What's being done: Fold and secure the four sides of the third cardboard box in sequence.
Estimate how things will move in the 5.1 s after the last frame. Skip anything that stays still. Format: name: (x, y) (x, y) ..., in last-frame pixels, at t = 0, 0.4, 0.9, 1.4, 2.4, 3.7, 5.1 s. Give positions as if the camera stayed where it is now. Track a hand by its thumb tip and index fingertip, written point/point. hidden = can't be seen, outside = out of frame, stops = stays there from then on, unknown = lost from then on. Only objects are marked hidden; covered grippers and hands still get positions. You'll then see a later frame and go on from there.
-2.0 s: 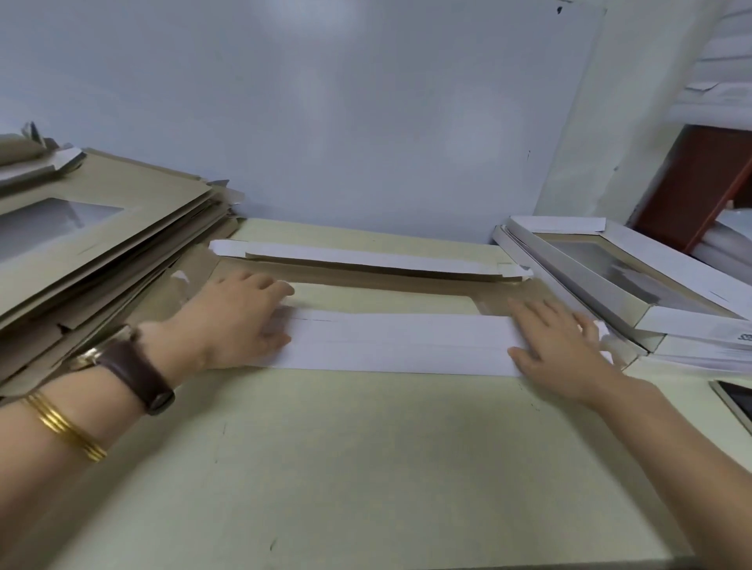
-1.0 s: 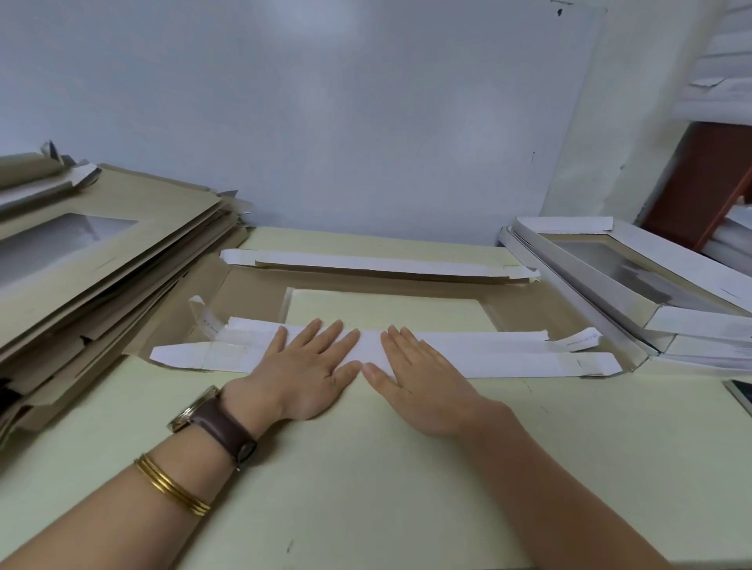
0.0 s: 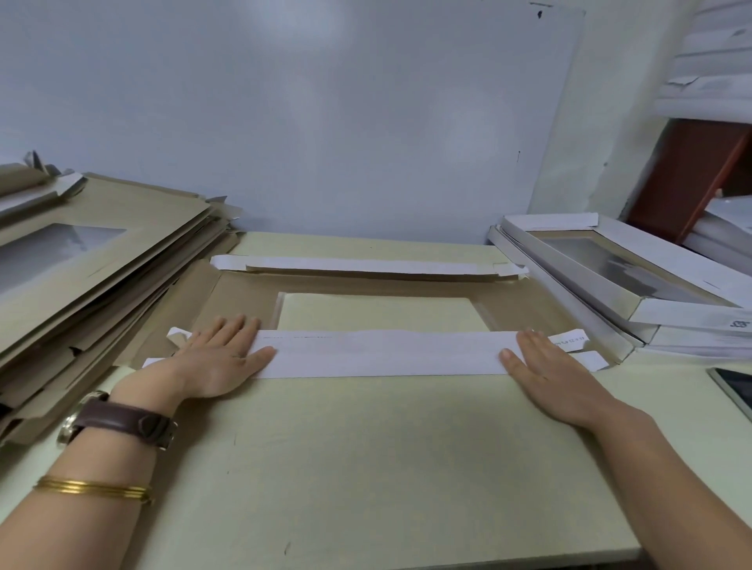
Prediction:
left hand: (270, 349)/(255, 316) (254, 339)/(248, 314) (207, 350)/(222, 316) (273, 345)/(262, 308) (275, 352)/(264, 318) (300, 378)/(287, 363) (293, 421)/(314, 344)
right hand: (504, 353)/(518, 331) (531, 346)/(542, 344) (534, 349)/(555, 333) (521, 349)/(524, 345) (505, 358)/(507, 326) (497, 385)/(504, 369) (510, 408)/(501, 353)

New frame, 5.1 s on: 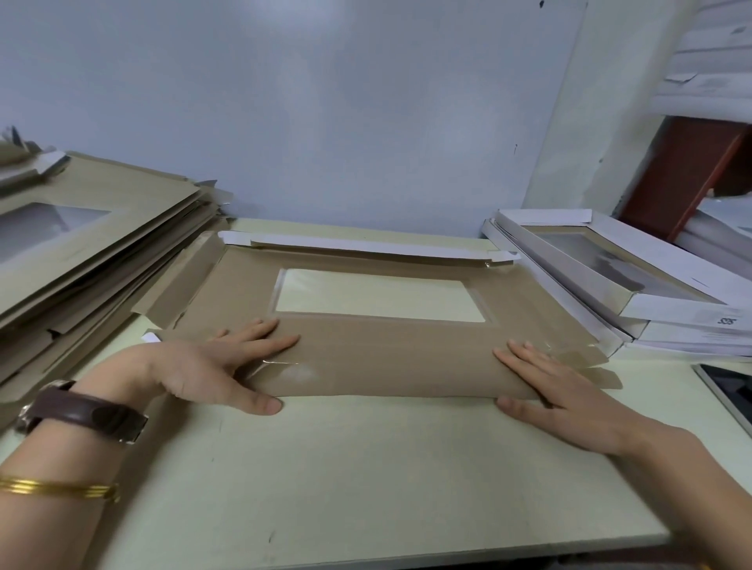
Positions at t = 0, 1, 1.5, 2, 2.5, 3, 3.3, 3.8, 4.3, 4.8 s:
left hand: (281, 410)/(304, 333) (270, 345)/(264, 351) (271, 332)/(260, 323) (369, 367)/(381, 326) (359, 376)/(363, 332) (267, 365)/(276, 318) (234, 359)/(241, 312) (214, 346)/(211, 309) (221, 349)/(236, 330) (274, 336)/(273, 340)
right hand: (500, 399)/(492, 345) (514, 353)/(523, 372) (495, 340)/(498, 326) (379, 341)/(384, 309) (392, 362)/(400, 327) (493, 365)/(494, 333) (513, 367)/(518, 333) (533, 365)/(547, 334) (517, 367)/(507, 337) (483, 352)/(477, 355)

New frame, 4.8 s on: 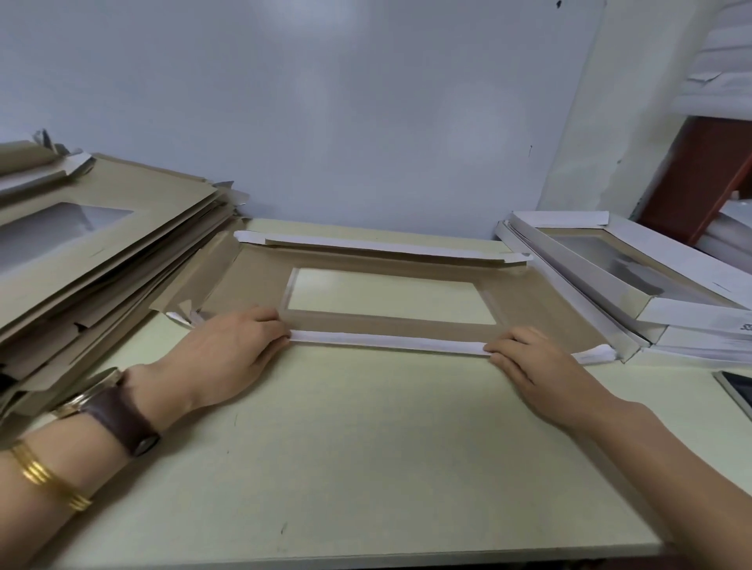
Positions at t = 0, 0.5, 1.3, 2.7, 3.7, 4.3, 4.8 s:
left hand: (288, 334)/(286, 338) (287, 314)/(254, 333) (244, 315)/(220, 329) (360, 335)/(366, 305) (291, 328)/(287, 301) (248, 318)/(242, 295) (322, 332)/(322, 297)
right hand: (494, 354)/(488, 357) (491, 331)/(497, 347) (492, 334)/(518, 353) (350, 342)/(367, 312) (507, 351)/(518, 324) (540, 352)/(538, 327) (539, 351)/(539, 330)

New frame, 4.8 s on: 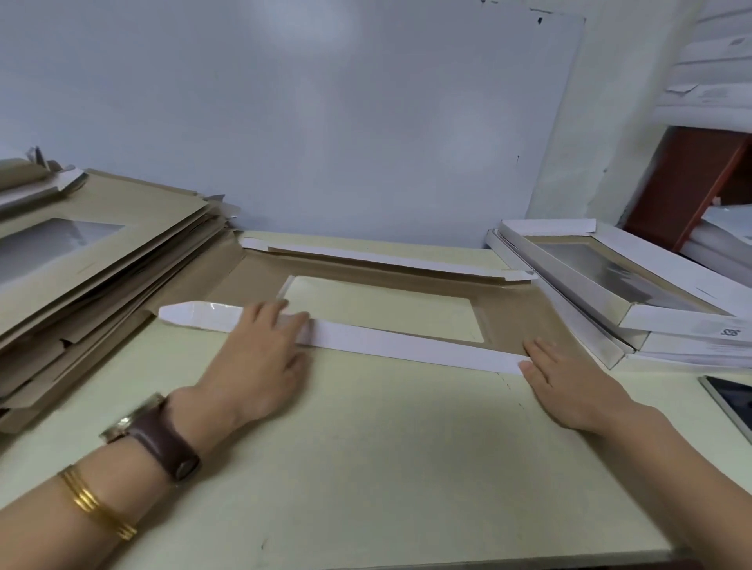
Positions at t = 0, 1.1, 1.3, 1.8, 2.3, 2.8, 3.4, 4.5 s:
brown and white cardboard box blank with window: (381, 310) (405, 318) (405, 314) (399, 311) stops
left hand: (308, 344)/(309, 309) (382, 357)/(376, 325) (373, 348)/(368, 322) (326, 334)/(333, 309) (351, 369)/(344, 344) (298, 372)/(327, 373) (287, 425)/(328, 390) (330, 363)/(318, 333)
right hand: (525, 359)/(526, 338) (344, 421)/(372, 451) (399, 376)/(396, 372) (473, 366)/(472, 355) (484, 393)/(476, 375) (485, 412)/(477, 378) (521, 482)/(489, 402) (488, 362)/(506, 373)

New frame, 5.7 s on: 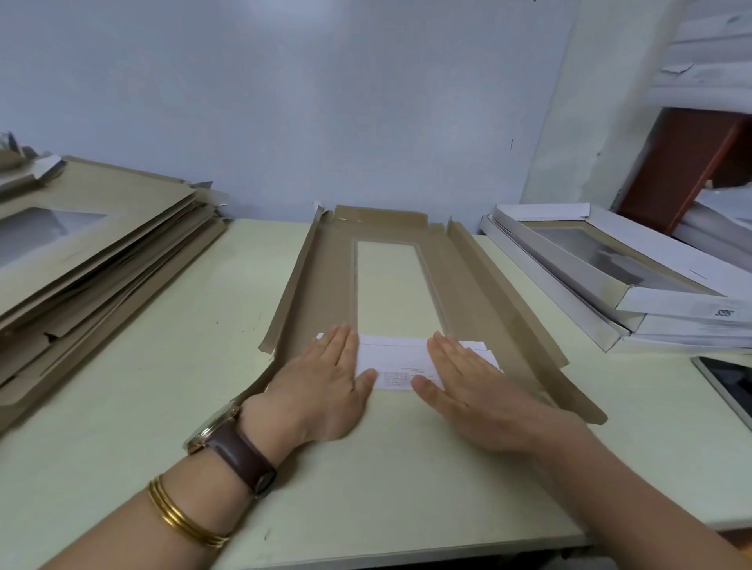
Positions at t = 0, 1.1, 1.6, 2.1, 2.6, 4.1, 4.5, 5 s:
left hand: (370, 368)/(351, 327) (317, 355)/(315, 360) (348, 353)/(328, 298) (368, 417)/(378, 388) (413, 445)/(431, 375) (391, 437)/(378, 357) (386, 422)/(378, 352) (364, 372)/(339, 393)
right hand: (416, 381)/(430, 336) (484, 363)/(491, 372) (503, 339)/(498, 351) (501, 405)/(488, 389) (406, 459)/(407, 368) (471, 440)/(462, 356) (473, 413)/(458, 355) (479, 372)/(493, 390)

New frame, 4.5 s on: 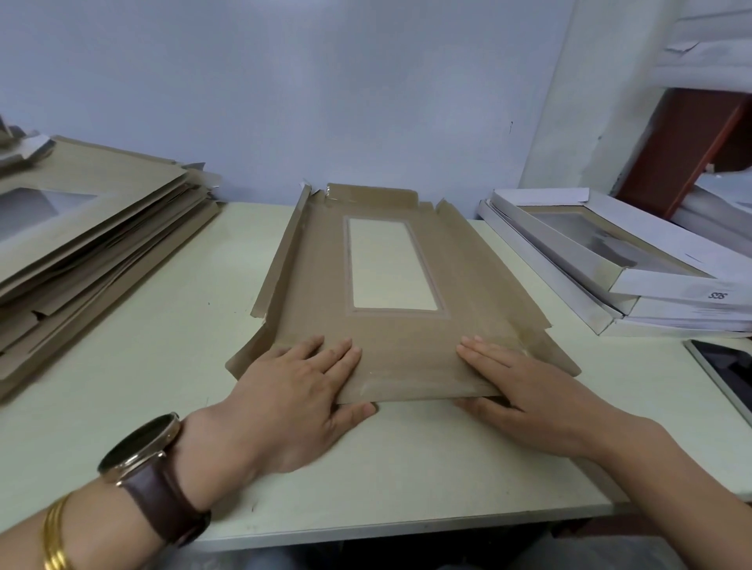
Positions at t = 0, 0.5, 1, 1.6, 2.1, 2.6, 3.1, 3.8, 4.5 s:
left hand: (375, 400)/(369, 333) (354, 351)/(330, 373) (364, 356)/(395, 312) (388, 378)/(388, 328) (348, 366)/(338, 344) (352, 350)/(334, 354) (339, 342)/(344, 337) (361, 325)/(370, 323) (394, 312)/(387, 316)
right hand: (462, 392)/(450, 336) (469, 351)/(483, 370) (446, 352)/(434, 311) (413, 395)/(413, 331) (486, 380)/(473, 334) (478, 363)/(465, 345) (478, 339)/(475, 349) (449, 330)/(440, 333) (405, 315)/(405, 314)

